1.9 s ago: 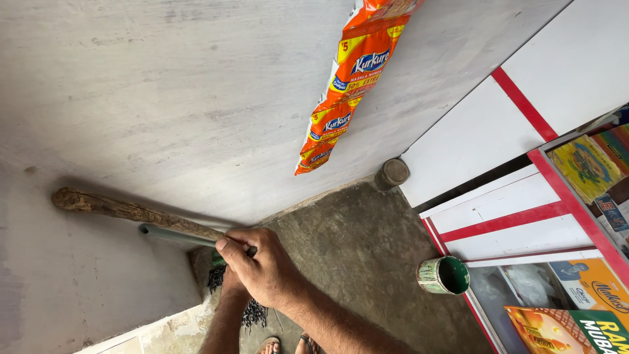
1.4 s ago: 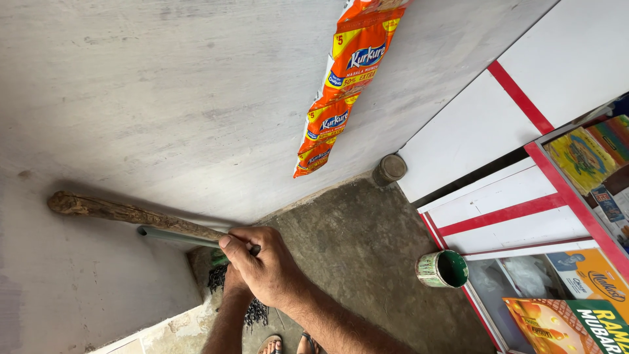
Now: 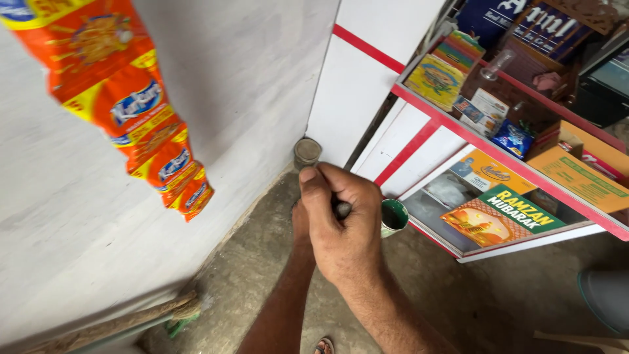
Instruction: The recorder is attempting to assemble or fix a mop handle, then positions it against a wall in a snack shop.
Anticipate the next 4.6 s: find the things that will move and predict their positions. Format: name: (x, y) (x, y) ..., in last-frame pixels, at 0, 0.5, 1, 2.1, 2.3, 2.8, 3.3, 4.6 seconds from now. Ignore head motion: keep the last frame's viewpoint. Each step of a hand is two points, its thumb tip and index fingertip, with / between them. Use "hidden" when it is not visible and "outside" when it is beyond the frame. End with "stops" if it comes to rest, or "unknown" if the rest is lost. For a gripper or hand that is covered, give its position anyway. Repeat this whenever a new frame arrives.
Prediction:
string mop with grey handle: (339, 209) (452, 170) (513, 155) (588, 97) (579, 99) (528, 143) (511, 161) (483, 175)
left hand: (329, 186)/(332, 196) (426, 175)/(418, 186) (481, 163)/(468, 171) (531, 145)/(515, 149) (528, 153)/(512, 153) (522, 161)/(500, 170) (504, 178)/(487, 184) (487, 190)/(479, 180)
right hand: (304, 172)/(312, 212) (458, 122)/(460, 156) (539, 96)/(535, 135) outside/(607, 66) (625, 24)/(605, 67) (597, 76)/(592, 104) (566, 99)/(559, 121) (506, 148)/(491, 169)

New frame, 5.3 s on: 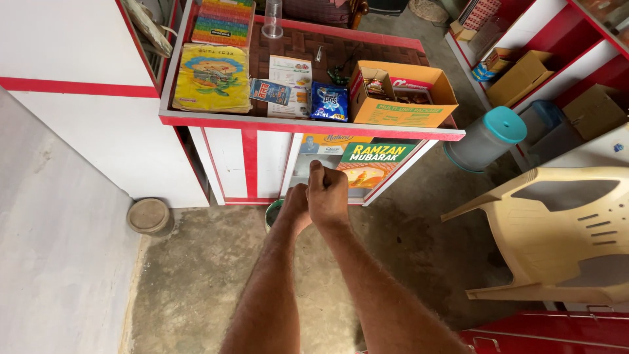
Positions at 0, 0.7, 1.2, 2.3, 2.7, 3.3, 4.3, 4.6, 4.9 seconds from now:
string mop with grey handle: (314, 189) (319, 184) (299, 191) (100, 238) (78, 234) (45, 236) (42, 219) outside outside
small green and white bucket: (274, 215) (278, 214) (253, 230) (86, 339) outside stops
left hand: (324, 198)/(315, 201) (330, 183)/(322, 195) (307, 195)/(301, 206) (134, 242)/(130, 240) (123, 238)/(115, 236) (108, 239)/(98, 245) (99, 228)/(93, 233) (38, 177)/(45, 200) (73, 204)/(75, 217)
right hand: (314, 162)/(315, 192) (324, 155)/(328, 184) (300, 161)/(308, 192) (45, 231)/(73, 267) (4, 229)/(42, 263) outside outside outside outside

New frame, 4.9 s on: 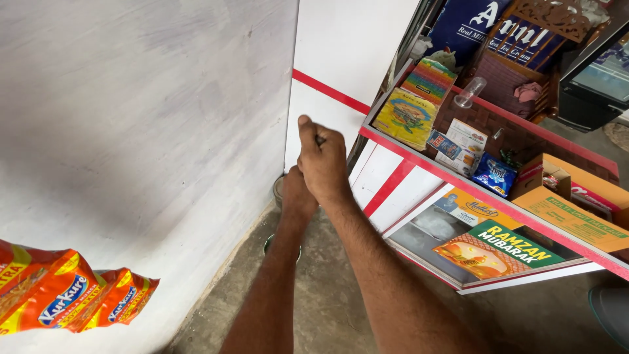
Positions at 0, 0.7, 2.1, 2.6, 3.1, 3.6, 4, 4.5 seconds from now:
string mop with grey handle: (309, 160) (297, 159) (314, 132) (315, 126) (300, 157) (287, 169) (275, 173) (267, 181)
left hand: (325, 172)/(317, 179) (317, 165)/(311, 181) (334, 113)/(329, 148) (338, 120)/(329, 150) (329, 153)/(310, 161) (314, 160)/(308, 177) (304, 164)/(297, 177) (294, 171)/(292, 185)
right hand: (300, 121)/(309, 157) (278, 117)/(294, 162) (294, 43)/(327, 80) (312, 40)/(326, 65) (297, 87)/(308, 105) (275, 108)/(289, 110) (256, 115)/(270, 121) (243, 123)/(259, 128)

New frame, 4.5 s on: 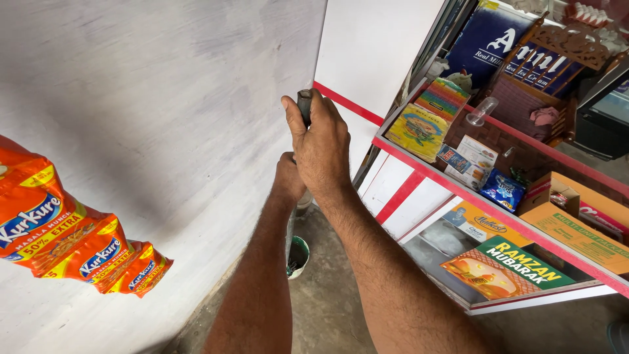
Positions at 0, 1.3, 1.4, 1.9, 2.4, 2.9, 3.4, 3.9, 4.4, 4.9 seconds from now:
string mop with grey handle: (297, 160) (277, 175) (275, 175) (278, 175) (278, 178) (280, 182) (271, 194) (276, 203) (283, 203) (285, 200)
left hand: (318, 158)/(315, 171) (301, 159)/(298, 169) (300, 157)/(297, 168) (302, 158)/(299, 169) (300, 157)/(298, 171) (301, 161)/(300, 175) (293, 170)/(291, 177) (302, 184)/(299, 192) (308, 186)/(305, 197) (309, 184)/(305, 192)
right hand: (286, 104)/(297, 111) (254, 109)/(271, 103) (252, 110)/(272, 100) (254, 110)/(272, 101) (253, 113)/(269, 107) (255, 121)/(272, 114) (242, 132)/(260, 127) (249, 144)/(266, 141) (264, 144)/(278, 153) (265, 142)/(278, 154)

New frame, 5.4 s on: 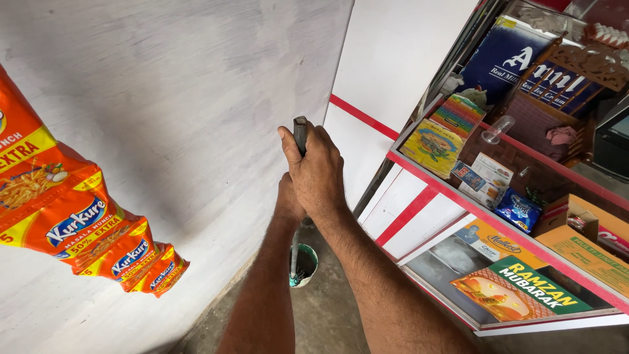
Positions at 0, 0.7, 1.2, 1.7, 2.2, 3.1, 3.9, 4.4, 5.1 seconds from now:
string mop with grey handle: (297, 193) (294, 192) (290, 191) (286, 186) (282, 176) (331, 118) (344, 87) (344, 71) (348, 52)
left hand: (322, 180)/(317, 186) (317, 181)/(313, 188) (311, 176)/(308, 185) (304, 169)/(303, 179) (302, 161)/(301, 172) (351, 119)/(348, 128) (360, 84)/(358, 95) (362, 74)/(359, 82) (361, 58)/(359, 68)
right hand: (282, 134)/(293, 144) (276, 139)/(290, 154) (271, 138)/(285, 152) (263, 128)/(277, 139) (261, 125)/(274, 135) (325, 65)/(338, 79) (343, 31)/(354, 45) (344, 13)/(355, 29) outside/(360, 13)

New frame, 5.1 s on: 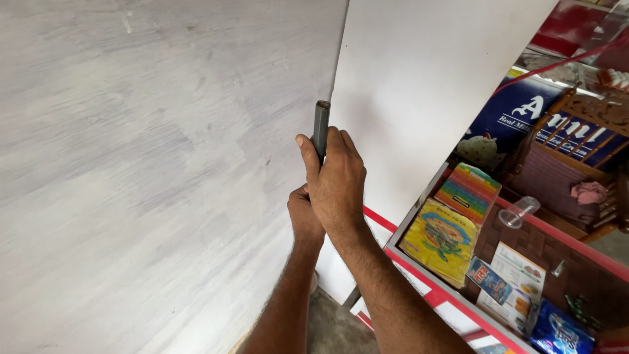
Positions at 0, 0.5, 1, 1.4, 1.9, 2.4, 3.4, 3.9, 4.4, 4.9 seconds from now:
string mop with grey handle: (309, 195) (318, 153) (327, 132) (329, 137) (328, 141) (327, 146) (328, 151) (327, 155) (326, 159) (325, 166)
left hand: (332, 186)/(330, 199) (333, 148)/(333, 165) (342, 125)/(338, 134) (335, 154)/(324, 152) (334, 156)/(324, 154) (327, 167)/(322, 163) (332, 160)/(323, 154) (332, 153)/(324, 148) (330, 151)/(323, 147) (329, 150)/(321, 143)
right hand: (300, 139)/(317, 156) (316, 108)/(324, 102) (328, 88)/(332, 83) (330, 86)/(335, 79) (327, 103)/(347, 69) (331, 125)/(345, 89) (325, 138)/(343, 100) (322, 138)/(341, 105) (324, 144)/(340, 108) (321, 140)/(338, 110)

